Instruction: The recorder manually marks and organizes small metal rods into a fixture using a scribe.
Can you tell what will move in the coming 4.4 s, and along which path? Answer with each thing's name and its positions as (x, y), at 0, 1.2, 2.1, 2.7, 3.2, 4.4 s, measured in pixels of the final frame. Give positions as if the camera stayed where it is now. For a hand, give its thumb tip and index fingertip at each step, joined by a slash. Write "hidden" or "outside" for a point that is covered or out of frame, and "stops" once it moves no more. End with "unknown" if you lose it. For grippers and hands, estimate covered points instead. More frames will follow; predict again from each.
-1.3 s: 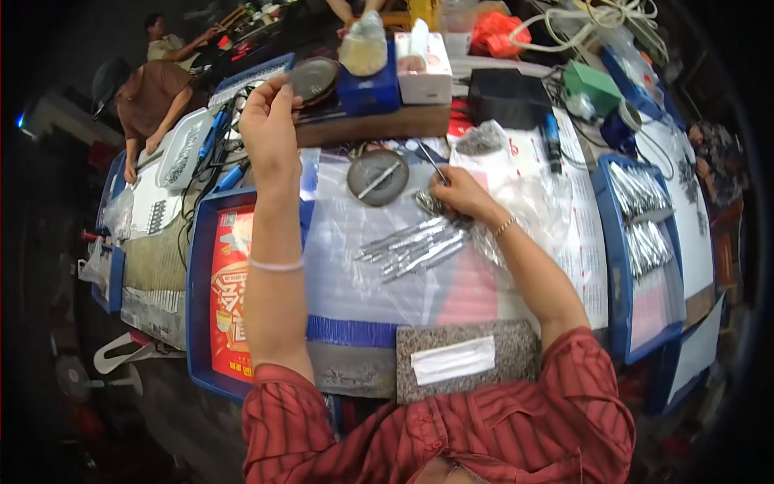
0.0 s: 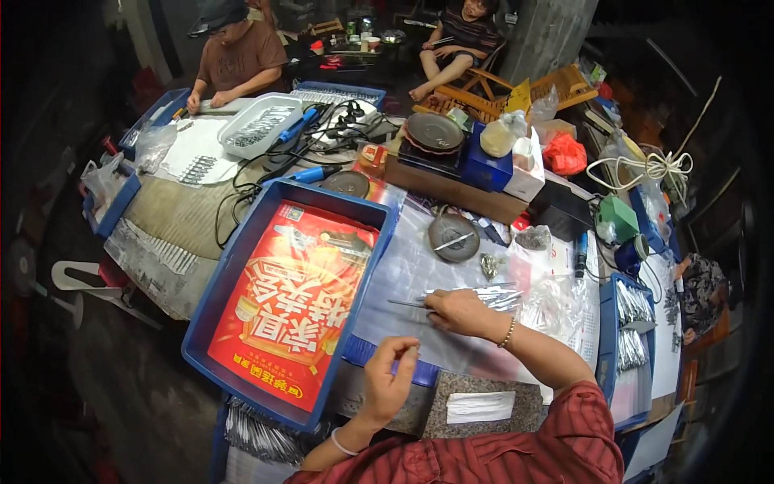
black-handled screwdriver: (428, 307) (412, 333) stops
brown round saucer: (346, 185) (344, 188) (334, 148) (415, 113) (431, 125) (438, 128)
left hand: (412, 350)/(415, 343) (417, 363)/(424, 344) (416, 365)/(424, 345) (423, 354)/(428, 337) stops
right hand: (432, 318)/(435, 307) (352, 190)/(363, 194) (354, 151)/(352, 166) (437, 115)/(438, 125) (456, 129)/(452, 138) (451, 234)/(453, 228)

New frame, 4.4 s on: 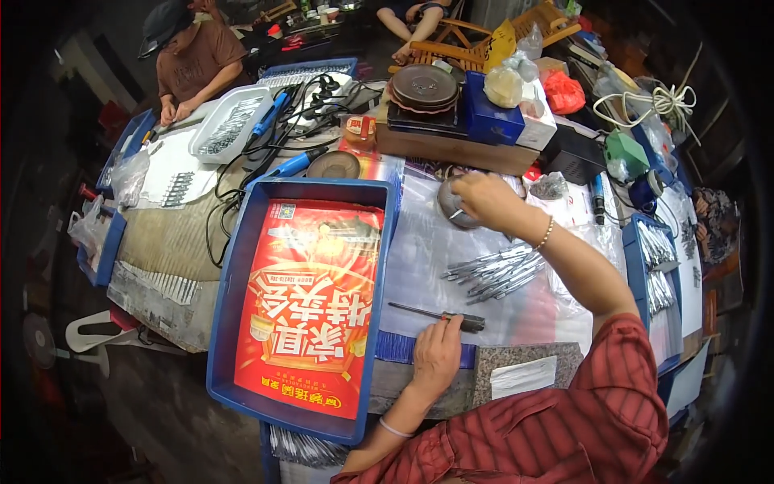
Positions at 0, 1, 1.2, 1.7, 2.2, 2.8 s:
dark embossed round saucer: (460, 202) (460, 202) (455, 203) (441, 193) (395, 201) (380, 194)
thin silver metal rod: (461, 212) hidden hidden (457, 174) (416, 185) (399, 179)
left hand: (454, 336)/(457, 316) (451, 330)/(454, 315) (453, 336)/(455, 318) (379, 289)/(377, 274) (339, 174)/(328, 172) (321, 161)/(311, 165)
right hand: (459, 200)/(460, 193) (475, 179)/(474, 173) (475, 182)/(483, 179) (460, 182)/(464, 185) (426, 182)/(431, 183) (415, 177)/(421, 180)

